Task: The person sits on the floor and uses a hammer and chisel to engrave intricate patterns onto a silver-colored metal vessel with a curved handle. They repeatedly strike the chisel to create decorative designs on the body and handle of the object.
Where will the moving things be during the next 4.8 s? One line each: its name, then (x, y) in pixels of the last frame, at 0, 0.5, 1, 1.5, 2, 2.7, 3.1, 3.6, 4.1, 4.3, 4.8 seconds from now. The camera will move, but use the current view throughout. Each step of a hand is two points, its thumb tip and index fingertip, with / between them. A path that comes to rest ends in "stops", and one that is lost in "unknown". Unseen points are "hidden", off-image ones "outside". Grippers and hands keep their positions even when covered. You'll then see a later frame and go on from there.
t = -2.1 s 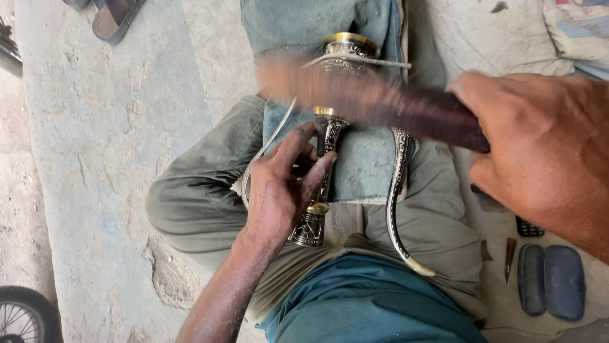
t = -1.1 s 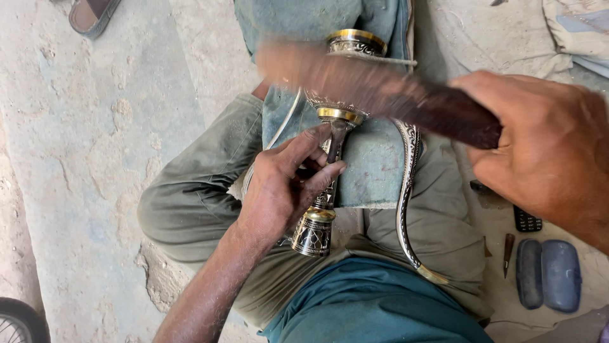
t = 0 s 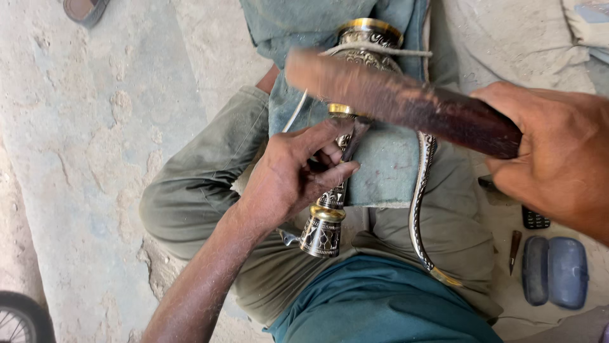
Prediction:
dark wooden mallet stick: (419, 105) (446, 78) (486, 81) (569, 165) (564, 207) (534, 173) (498, 181) (509, 197) (449, 177) (463, 190) outside
small dark steel chisel: (353, 143) (355, 144) (360, 143) (373, 145) (379, 159) (288, 146) (249, 163) (264, 212) (286, 204) (303, 187) (351, 141)
engraved silver ewer: (349, 120) (349, 120) (349, 120) (349, 120) (349, 120) (349, 120) (326, 128) (346, 121) (363, 111) (366, 111) (341, 126)
left hand: (352, 168)/(357, 123) (352, 170)/(361, 118) (352, 170)/(363, 122) (364, 173)/(378, 128) (363, 180)/(393, 142) (333, 174)/(344, 135) (275, 173)/(261, 167) (293, 199)/(274, 197) (312, 215)/(290, 203) (328, 201)/(315, 171) (356, 171)/(352, 120)
right hand: (487, 152)/(479, 129) (486, 149)/(480, 114) (483, 149)/(487, 121) (502, 178)/(517, 168) (505, 205)/(511, 213) (485, 214)/(498, 205) (435, 233)/(438, 221) (460, 235)/(473, 217) (426, 222)/(438, 206) (435, 223)/(446, 213) (537, 214)/(566, 173)

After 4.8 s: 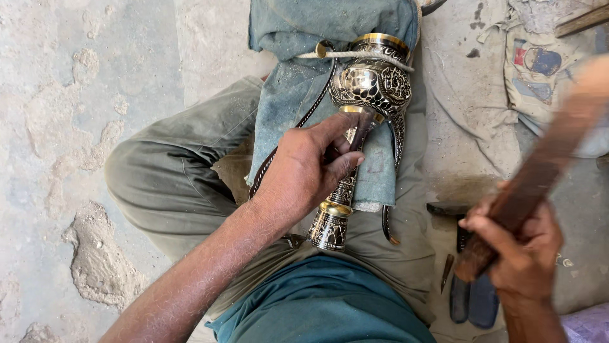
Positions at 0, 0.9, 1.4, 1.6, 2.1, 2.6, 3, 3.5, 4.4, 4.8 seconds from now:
dark wooden mallet stick: (533, 176) (469, 104) (547, 82) (522, 46) (457, 87) (561, 59) (467, 95) (573, 52) (476, 56) (466, 75)
small dark steel chisel: (358, 135) (356, 129) (357, 125) (365, 128) (354, 122) (352, 120) (347, 125) (351, 112) stops
left hand: (358, 162)/(362, 117) (354, 156)/(357, 113) (352, 157)/(355, 113) (363, 150)/(368, 106) (356, 141)/(356, 101) (350, 152)/(350, 105) (350, 152)/(346, 110) (355, 140)/(345, 109) (353, 143)/(348, 101) (352, 142)/(344, 104)
right hand: (482, 219)/(502, 190) (516, 137)/(501, 111) (509, 131)/(520, 86) (475, 120)/(473, 81) (439, 93)/(434, 65) (522, 112)/(526, 96) (514, 113)/(516, 98) (524, 110)/(522, 89) (517, 113)/(509, 68) (524, 113)/(505, 81)

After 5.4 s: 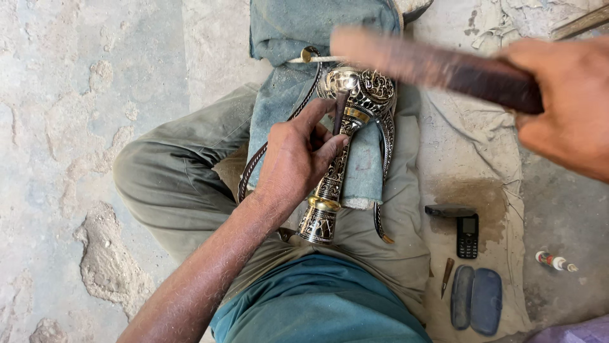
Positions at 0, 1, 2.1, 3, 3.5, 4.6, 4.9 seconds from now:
dark wooden mallet stick: (452, 72) (440, 79) (486, 24) (567, 113) (489, 120) (446, 84) (457, 72)
small dark steel chisel: (339, 114) (335, 113) (331, 113) (366, 120) (366, 119) (344, 118) (352, 118)
left hand: (347, 140)/(336, 104) (345, 137)/(333, 103) (342, 138)/(328, 111) (361, 144)/(368, 103) (360, 143)/(368, 106) (349, 146)/(340, 110) (353, 147)/(350, 108)
right hand: (518, 107)/(499, 77) (538, 107)/(495, 85) (479, 59)/(467, 8) (495, 139)/(521, 117) (498, 170)/(514, 154) (495, 110)/(482, 88) (498, 121)/(486, 86)

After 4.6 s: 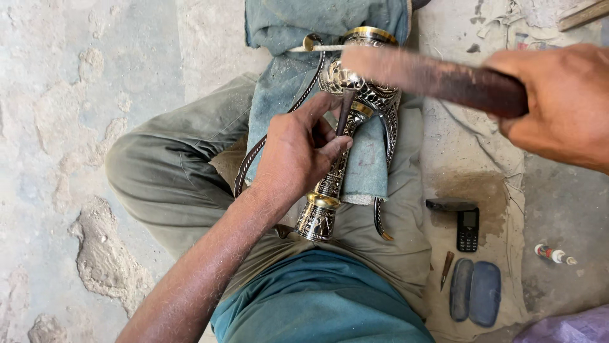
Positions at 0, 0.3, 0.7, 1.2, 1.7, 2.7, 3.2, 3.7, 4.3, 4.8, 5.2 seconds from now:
dark wooden mallet stick: (449, 80) (460, 67) (578, 86) (519, 68) (555, 112) (531, 110) (453, 89) (463, 71) (457, 68) (567, 57) (537, 42)
small dark steel chisel: (344, 115) (352, 116) (350, 114) (353, 126) (363, 126) (374, 109) (365, 103) (357, 104) (354, 102) (355, 99) (347, 99)
left hand: (349, 145)/(339, 107) (353, 145)/(350, 105) (352, 145)/(342, 113) (350, 152)/(352, 109) (355, 155)/(363, 109) (361, 136)/(375, 94) (358, 132)/(365, 91) (354, 131)/(359, 91) (353, 131)/(354, 89) (350, 131)/(347, 88) (349, 128)/(343, 84)
right hand: (499, 108)/(486, 85) (502, 119)/(490, 82) (515, 112)/(518, 109) (488, 123)/(498, 87) (490, 129)/(505, 88) (471, 159)/(487, 141) (495, 144)/(496, 125) (495, 128)/(493, 99) (506, 127)/(497, 92) (506, 73)/(534, 28) (487, 90)/(483, 50)

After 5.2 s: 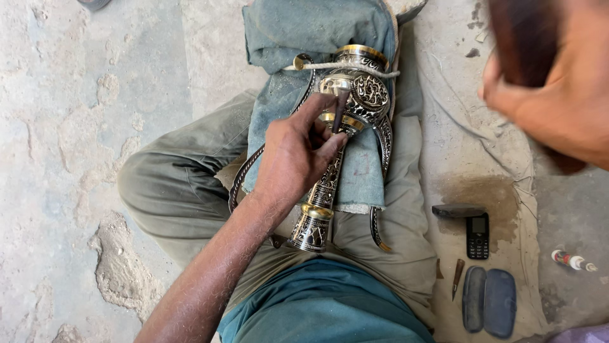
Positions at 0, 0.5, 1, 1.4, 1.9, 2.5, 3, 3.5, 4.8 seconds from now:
dark wooden mallet stick: (526, 43) (450, 38) (435, 53) (428, 59) (434, 59) (524, 94) (500, 178) (557, 212) (539, 227)
small dark steel chisel: (339, 112) (335, 111) (333, 112) (333, 114) (333, 108) (371, 113) (386, 137) (391, 141) (308, 149)
engraved silver ewer: (342, 128) (342, 128) (342, 128) (342, 128) (342, 128) (342, 128) (342, 128) (342, 128) (356, 130)
left hand: (343, 140)/(333, 99) (342, 139)/(331, 100) (340, 139)/(330, 103) (342, 139)/(330, 102) (338, 138)/(327, 102) (363, 141)/(361, 102) (372, 160)/(396, 119) (368, 163)/(395, 131) (319, 173)/(314, 157)
right hand: (480, 94)/(471, 55) (492, 90)/(486, 55) (505, 106)/(488, 76) (503, 91)/(489, 69) (502, 101)/(477, 68) (494, 131)/(513, 96) (464, 225)/(484, 209) (521, 180)/(541, 173) (495, 259)/(496, 240)

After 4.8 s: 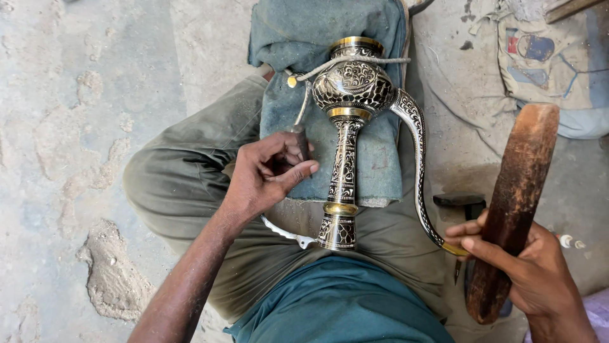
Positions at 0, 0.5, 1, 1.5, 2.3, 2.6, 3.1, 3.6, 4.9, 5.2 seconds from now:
dark wooden mallet stick: (514, 210) (549, 180) (536, 172) (498, 179) (561, 163) (570, 177) (560, 158) (539, 134) (595, 129) (601, 163)
small dark steel chisel: (302, 145) (384, 158) (392, 165) (395, 163) (394, 159) (394, 157) (390, 154) (387, 152) (377, 157) (384, 155)
left hand: (314, 169)/(308, 153) (373, 178)/(393, 140) (372, 186)/(409, 144) (374, 185)/(410, 144) (374, 181)/(408, 136) (374, 181)/(408, 134) (370, 178)/(401, 132) (372, 177)/(399, 129) (366, 179)/(386, 139) (369, 178)/(393, 134)
right hand: (476, 242)/(476, 224) (492, 228)/(507, 209) (490, 219)/(502, 196) (496, 220)/(501, 202) (507, 203)/(517, 186) (495, 198)/(506, 183) (505, 195)/(517, 177) (508, 183)/(518, 161) (541, 181)/(546, 166) (547, 180)/(556, 180)

